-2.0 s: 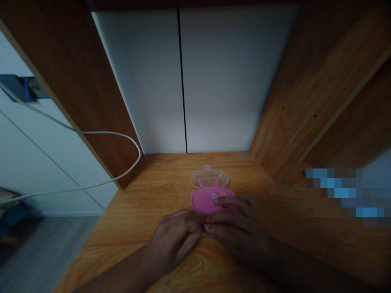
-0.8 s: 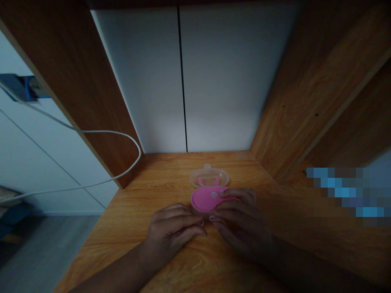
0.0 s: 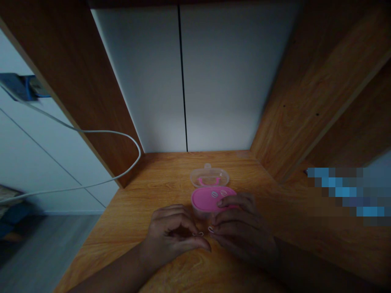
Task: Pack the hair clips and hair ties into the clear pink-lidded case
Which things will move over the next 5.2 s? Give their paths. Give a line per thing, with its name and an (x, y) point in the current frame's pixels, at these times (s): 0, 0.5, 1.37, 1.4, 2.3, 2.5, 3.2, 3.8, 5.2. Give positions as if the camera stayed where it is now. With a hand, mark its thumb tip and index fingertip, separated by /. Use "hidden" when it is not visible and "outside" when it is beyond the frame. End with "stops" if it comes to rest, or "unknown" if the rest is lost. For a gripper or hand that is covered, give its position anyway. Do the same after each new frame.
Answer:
clear case with pink tray and handle: (212, 197) (212, 197) (212, 197) (212, 197) (212, 197) (212, 197) (212, 197) (213, 198) (203, 203)
small pink hair clip: (211, 230) (208, 227) (207, 220) (207, 220) (203, 220) (204, 222) (213, 205) (210, 206) hidden
left hand: (212, 250)/(201, 237) (206, 228)/(215, 223) (203, 226)/(215, 212) (203, 226)/(215, 211) (200, 226)/(213, 208) (201, 227)/(213, 209) (200, 218)/(206, 195) (198, 215)/(197, 188) (206, 214)/(194, 187)
right hand: (214, 231)/(216, 232) (215, 233)/(213, 234) (213, 220)/(210, 222) (213, 219)/(210, 222) (210, 219)/(205, 222) (211, 223)/(206, 221) (215, 201)/(217, 199) (230, 184)/(231, 171) (208, 218)/(204, 198)

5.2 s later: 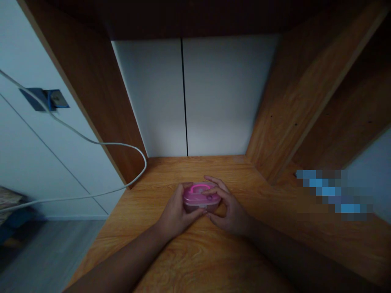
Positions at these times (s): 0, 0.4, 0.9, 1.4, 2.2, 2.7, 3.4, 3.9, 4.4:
clear case with pink tray and handle: (202, 198) (202, 202) (205, 221) (204, 219) (199, 217) (202, 211) (265, 183) (271, 180) (270, 184)
left hand: (204, 210)/(194, 187) (202, 211)/(194, 190) (206, 233)/(198, 207) (204, 232)/(195, 199) (205, 244)/(195, 196) (202, 233)/(191, 192) (177, 204)/(176, 196) (178, 206)/(179, 201) (177, 206)/(178, 200)
right hand: (206, 213)/(203, 195) (199, 222)/(199, 188) (200, 248)/(200, 204) (201, 243)/(202, 205) (209, 229)/(206, 199) (212, 224)/(210, 199) (262, 190)/(273, 180) (252, 193)/(256, 183) (230, 201)/(230, 195)

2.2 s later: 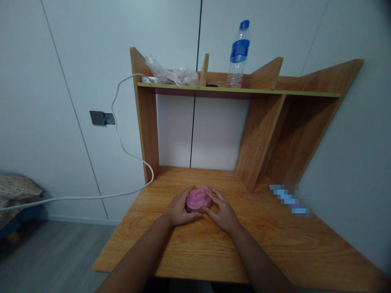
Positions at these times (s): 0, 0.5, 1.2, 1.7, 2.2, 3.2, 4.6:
clear case with pink tray and handle: (199, 200) (201, 198) (243, 187) stops
left hand: (201, 217)/(196, 189) (200, 211)/(194, 187) (182, 197)/(181, 193) stops
right hand: (204, 210)/(204, 191) (206, 207)/(206, 191) (240, 191)/(248, 186) (233, 192)/(237, 187) (220, 199)/(220, 196) stops

